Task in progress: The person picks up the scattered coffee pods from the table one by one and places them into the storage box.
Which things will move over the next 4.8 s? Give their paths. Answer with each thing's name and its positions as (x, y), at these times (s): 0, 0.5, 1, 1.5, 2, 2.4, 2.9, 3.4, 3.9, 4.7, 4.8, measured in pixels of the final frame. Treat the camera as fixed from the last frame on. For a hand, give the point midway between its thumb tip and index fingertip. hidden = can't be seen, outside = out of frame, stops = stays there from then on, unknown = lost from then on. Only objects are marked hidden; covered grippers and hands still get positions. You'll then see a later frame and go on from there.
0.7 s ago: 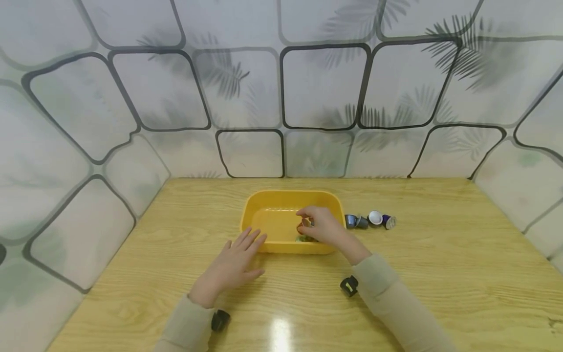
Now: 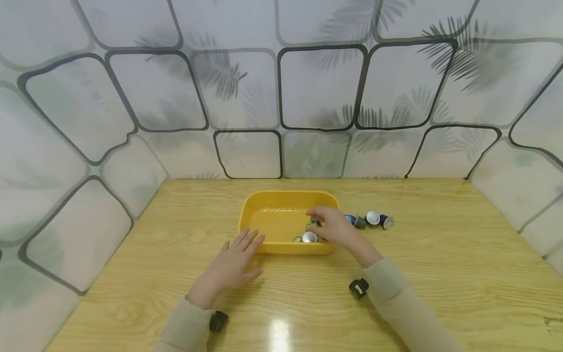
right hand: (306, 221) (323, 219) (338, 218) (351, 217) (360, 217) (367, 217) (376, 218) (380, 216) (379, 214) (379, 221) (379, 221)

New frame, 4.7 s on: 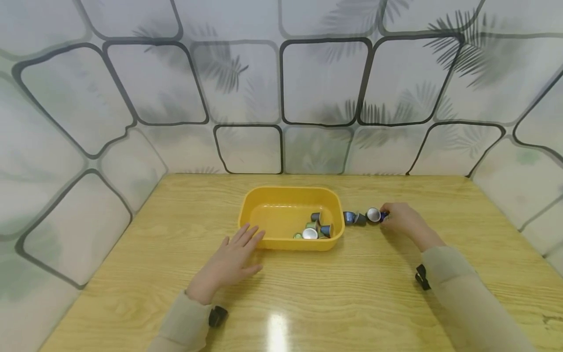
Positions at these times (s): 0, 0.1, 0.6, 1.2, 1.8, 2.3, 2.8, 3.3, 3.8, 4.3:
purple coffee pod: (385, 216) (385, 216) (386, 215) (379, 206) (369, 203) (347, 205) (314, 205) (300, 207) (299, 221) (299, 221)
right hand: (380, 218) (380, 219) (382, 218) (374, 207) (364, 206) (343, 207) (310, 208) (297, 209) (298, 210) (317, 210)

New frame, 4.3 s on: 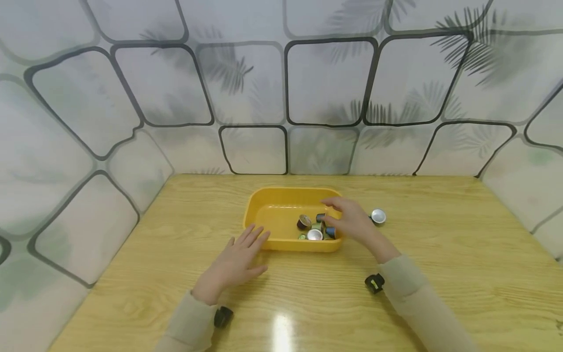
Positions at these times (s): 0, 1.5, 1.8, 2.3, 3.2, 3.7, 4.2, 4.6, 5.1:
black coffee pod: (377, 217) (377, 217) (380, 215) (378, 218) (380, 220) (374, 213) (356, 217) (329, 217) (296, 220)
right hand: (322, 211) (375, 211) (374, 213) (374, 217) (373, 220) (366, 213) (349, 218) (322, 219) (290, 222)

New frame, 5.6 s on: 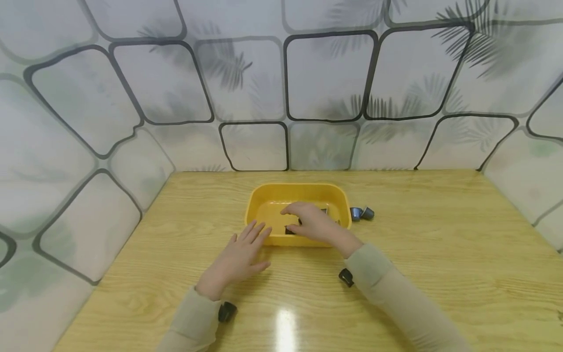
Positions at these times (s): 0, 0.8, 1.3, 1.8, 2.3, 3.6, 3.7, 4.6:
right hand: (284, 220) (297, 222) (320, 219) (343, 218) (355, 218) (364, 215) (364, 217) (366, 212)

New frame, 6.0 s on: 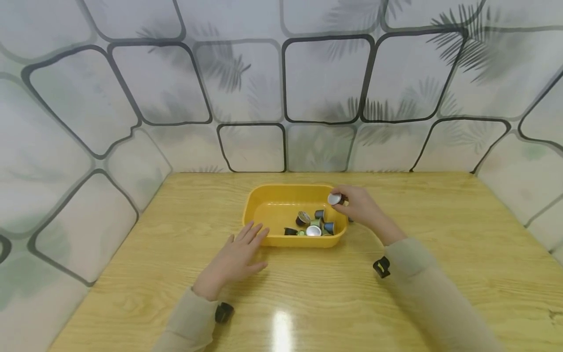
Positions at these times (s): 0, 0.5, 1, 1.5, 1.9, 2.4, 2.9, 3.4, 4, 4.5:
dark gray coffee pod: (336, 198) (322, 196) (300, 206) stops
right hand: (331, 200) (318, 199) (316, 198) (322, 201) (332, 204) (344, 207) (352, 210) (350, 210) (346, 217) (348, 218)

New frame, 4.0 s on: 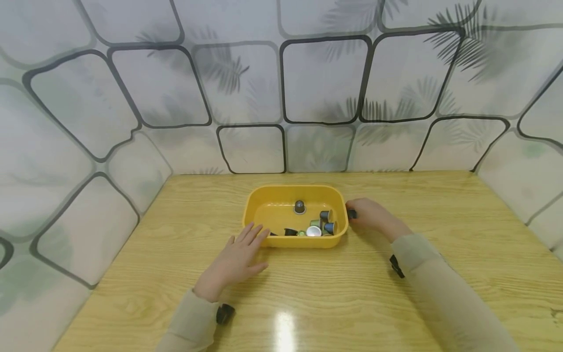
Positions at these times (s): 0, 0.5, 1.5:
right hand: (345, 217) (348, 217) (350, 205)

